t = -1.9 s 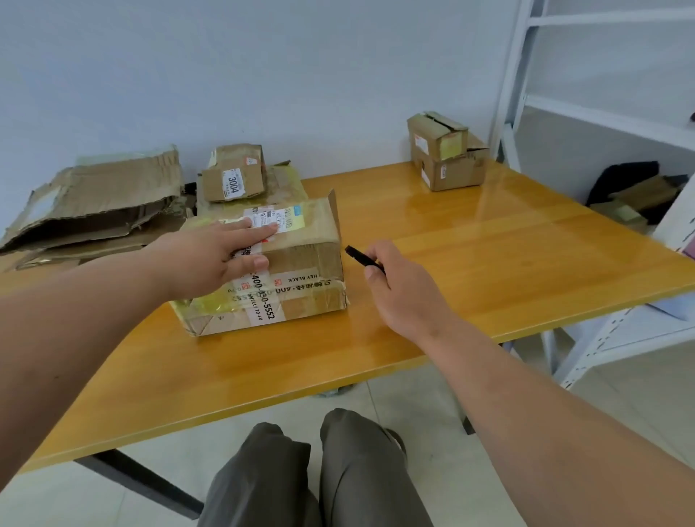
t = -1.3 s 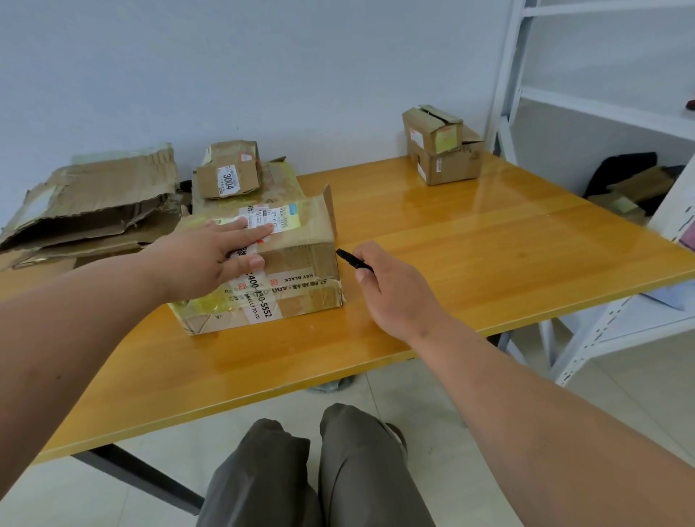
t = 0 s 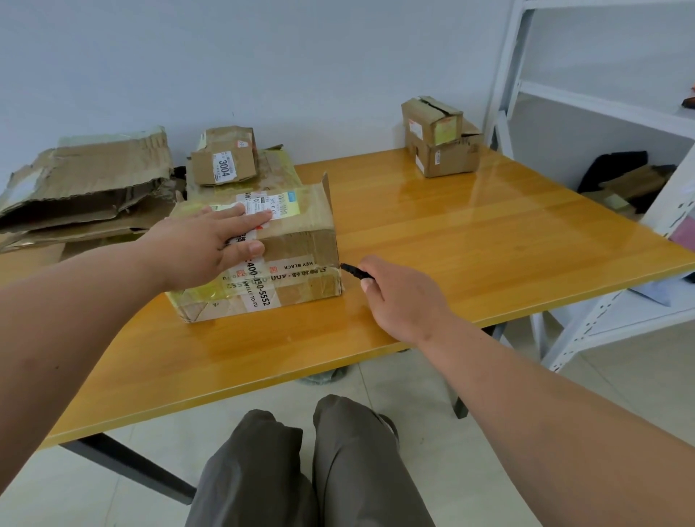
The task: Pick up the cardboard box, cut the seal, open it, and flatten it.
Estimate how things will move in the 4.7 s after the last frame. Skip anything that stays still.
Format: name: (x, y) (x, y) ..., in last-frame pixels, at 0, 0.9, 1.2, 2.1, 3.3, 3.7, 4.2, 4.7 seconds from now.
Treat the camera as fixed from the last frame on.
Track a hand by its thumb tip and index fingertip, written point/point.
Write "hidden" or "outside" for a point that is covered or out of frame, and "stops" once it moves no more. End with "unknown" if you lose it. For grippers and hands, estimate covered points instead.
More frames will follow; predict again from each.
large taped cardboard box with shipping label: (261, 251) (253, 250) (260, 247) (290, 245) (284, 250) (283, 249) (279, 252) (263, 254)
black utility knife: (365, 276) (360, 290) (388, 265) (364, 259) (311, 303) (309, 312) (351, 289) (327, 298)
left hand: (259, 244)/(271, 210) (258, 248)/(266, 209) (262, 243)/(233, 223) (296, 282)/(314, 215) (306, 284)/(313, 217) (302, 281)/(313, 214) (281, 294)/(308, 227) (280, 268)/(291, 224)
right hand: (365, 273)/(359, 272) (363, 289)/(364, 297) (385, 261)/(381, 270) (368, 269)/(357, 267) (319, 310)/(317, 311) (316, 321)/(306, 335) (353, 301)/(360, 313) (327, 301)/(316, 305)

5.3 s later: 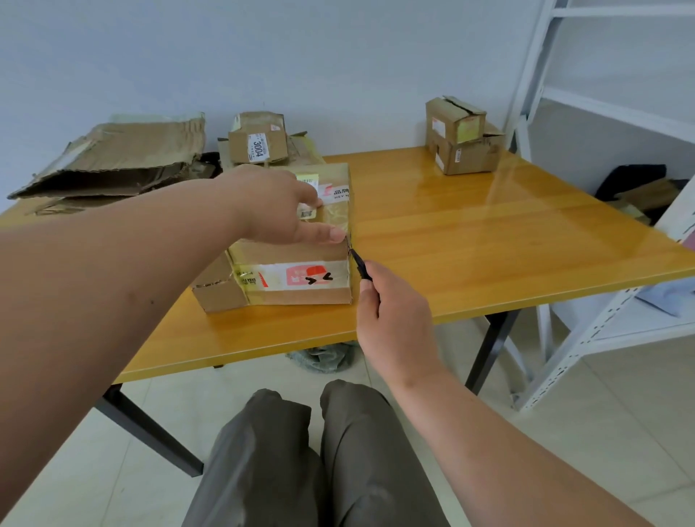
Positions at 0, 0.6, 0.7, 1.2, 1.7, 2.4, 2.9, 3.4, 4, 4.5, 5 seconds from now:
large taped cardboard box with shipping label: (289, 239) (291, 244) (292, 244) (291, 243) (290, 241) (291, 245) (259, 252) (269, 247) (248, 238) stops
black utility knife: (364, 273) (365, 276) (366, 278) (367, 286) (374, 298) (384, 305) (397, 232) (362, 199) (331, 221) (319, 227) (316, 226)
left hand: (347, 234)/(320, 204) (356, 235)/(318, 201) (357, 233)/(318, 201) (357, 234)/(314, 203) (354, 232)/(316, 200) (350, 236)/(341, 192) (271, 297)/(284, 245) (271, 302)/(310, 230) (255, 276)/(254, 199) (250, 268)/(243, 214) (250, 241)/(244, 219)
right hand: (366, 279)/(358, 263) (366, 285)/(365, 254) (367, 288)/(367, 258) (377, 304)/(371, 308) (380, 313)/(376, 321) (388, 306)/(382, 319) (370, 249)/(378, 214) (344, 223)/(338, 187) (314, 248)/(311, 186) (306, 249)/(312, 206) (303, 244)/(317, 215)

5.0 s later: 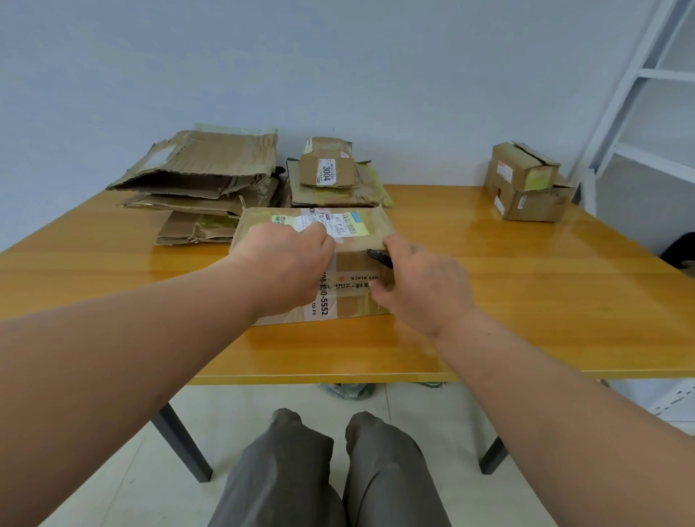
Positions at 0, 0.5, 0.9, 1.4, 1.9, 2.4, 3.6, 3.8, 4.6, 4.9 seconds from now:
large taped cardboard box with shipping label: (316, 264) (316, 262) (319, 259) (321, 255) (325, 249) (322, 244) (322, 208) (316, 203) (308, 174) (326, 185)
black utility knife: (384, 260) (375, 258) (385, 240) (385, 239) (424, 228) (434, 232) (433, 170) (423, 168) (429, 144) (448, 152)
left hand: (320, 265)/(317, 243) (317, 261)/(314, 246) (306, 260)/(315, 233) (303, 257)/(332, 225) (333, 234)/(294, 244) (277, 227)/(243, 206) (283, 164)/(259, 163) (280, 155)/(247, 168) (268, 105)/(232, 131) (311, 97)/(265, 132)
right hand: (370, 276)/(387, 249) (373, 279)/(384, 251) (375, 251)/(389, 236) (362, 266)/(385, 221) (386, 239)/(398, 236) (394, 226)/(404, 229) (374, 187)/(429, 176) (370, 185)/(417, 178) (374, 163)/(426, 154) (373, 173)/(438, 163)

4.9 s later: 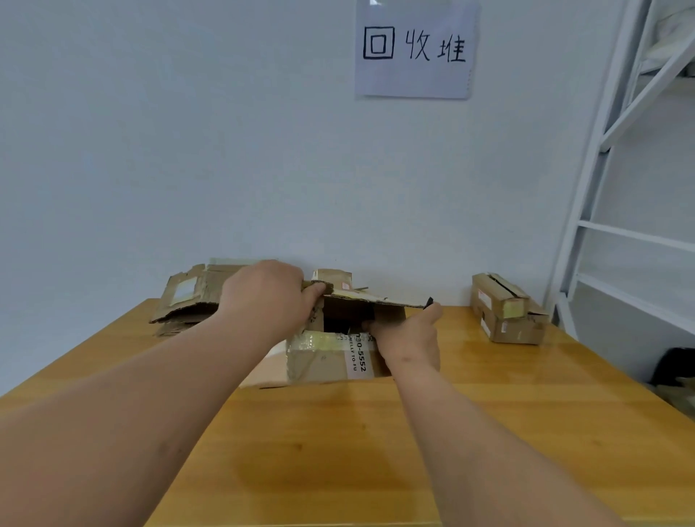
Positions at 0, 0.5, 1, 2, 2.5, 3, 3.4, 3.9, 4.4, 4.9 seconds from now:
large taped cardboard box with shipping label: (331, 334) (336, 344) (338, 360) (387, 412) (361, 440) (364, 446) (372, 435) (375, 439) (352, 415) (321, 352)
black utility knife: (429, 304) (428, 313) (452, 354) (539, 435) (438, 415) (430, 414) (444, 412) (500, 440) (501, 451) (441, 375)
left hand: (322, 275)/(287, 299) (317, 319)/(281, 317) (323, 357)/(273, 327) (378, 479)/(380, 434) (378, 455)/(358, 413) (381, 459)/(356, 396) (350, 442)/(299, 391) (300, 439)/(287, 385) (287, 402)/(272, 357) (256, 323)/(236, 300)
right hand: (370, 320)/(422, 310) (395, 319)/(413, 313) (427, 342)/(429, 333) (522, 421)/(518, 429) (434, 415)/(435, 415) (435, 419)/(431, 415) (438, 419)/(444, 416) (483, 418)/(485, 416) (471, 430)/(461, 435) (420, 354)/(413, 355)

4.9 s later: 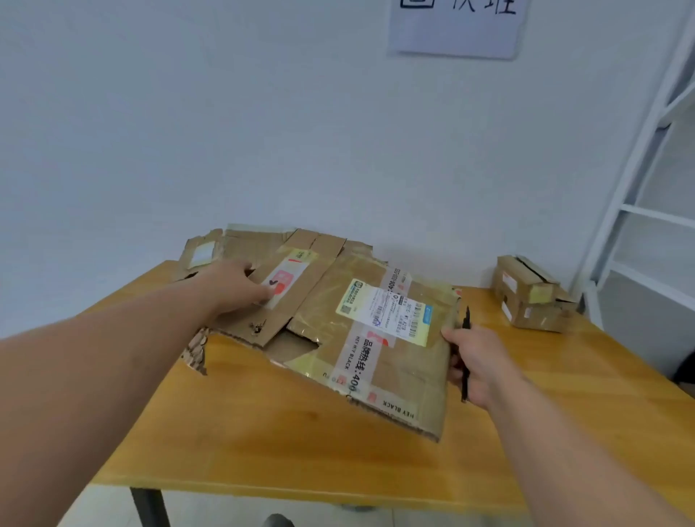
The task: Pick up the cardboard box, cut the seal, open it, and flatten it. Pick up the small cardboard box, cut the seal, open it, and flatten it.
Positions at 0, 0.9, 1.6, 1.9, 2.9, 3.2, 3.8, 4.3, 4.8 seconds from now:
large taped cardboard box with shipping label: (335, 324) (258, 283) (263, 274) (246, 263) stops
black utility knife: (465, 356) (294, 268) (301, 245) (383, 270) (545, 282) (541, 308) (471, 404) (448, 387) (440, 388)
small narrow cardboard box with yellow tape: (527, 280) (527, 280) (527, 280) (527, 280) (520, 277) (484, 292) (393, 380) (378, 391) (378, 390)
left hand: (275, 291)/(255, 265) (236, 271)/(220, 259) (262, 252)/(253, 247) (329, 249)/(319, 238) (462, 299)/(457, 283) (461, 309)/(463, 255) (387, 369)/(399, 337) (420, 405)/(406, 361) (423, 403)/(407, 361)
right hand: (443, 334)/(435, 334) (304, 274)/(295, 265) (313, 254)/(304, 246) (388, 278)/(377, 265) (525, 282)/(541, 280) (511, 290)/(513, 297) (436, 362)/(430, 392) (454, 386)/(447, 389) (446, 385)/(434, 386)

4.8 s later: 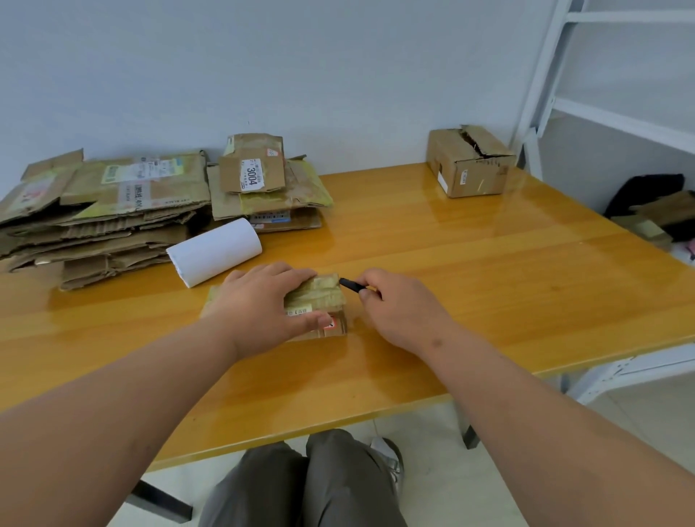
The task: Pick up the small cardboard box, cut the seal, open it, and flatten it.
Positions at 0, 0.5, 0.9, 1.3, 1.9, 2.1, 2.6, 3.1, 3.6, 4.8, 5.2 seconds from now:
black utility knife: (361, 288) (358, 288) (360, 293) (374, 318) (272, 264) (225, 288) (217, 295) (276, 289) (342, 278) (338, 284) (353, 278)
small narrow cardboard box with yellow tape: (289, 309) (287, 309) (287, 311) (286, 309) (276, 310) (263, 314) (253, 318) (272, 311) (279, 309) (281, 300) (306, 315)
left hand: (333, 314)/(319, 268) (334, 310)/(320, 265) (332, 315)/(320, 266) (330, 316)/(315, 261) (239, 330)/(241, 278) (236, 333)/(238, 285) (236, 333)/(233, 285) (240, 331)/(239, 282) (240, 332)/(239, 281) (265, 320)/(299, 285) (292, 333)/(305, 288)
right hand: (365, 284)/(354, 288) (360, 284)/(348, 289) (363, 287)/(351, 290) (379, 310)/(373, 322) (273, 247)/(268, 261) (238, 271)/(232, 285) (244, 280)/(237, 297) (306, 273)/(290, 288) (377, 281)/(354, 289) (304, 288)/(315, 292) (336, 283)/(342, 284)

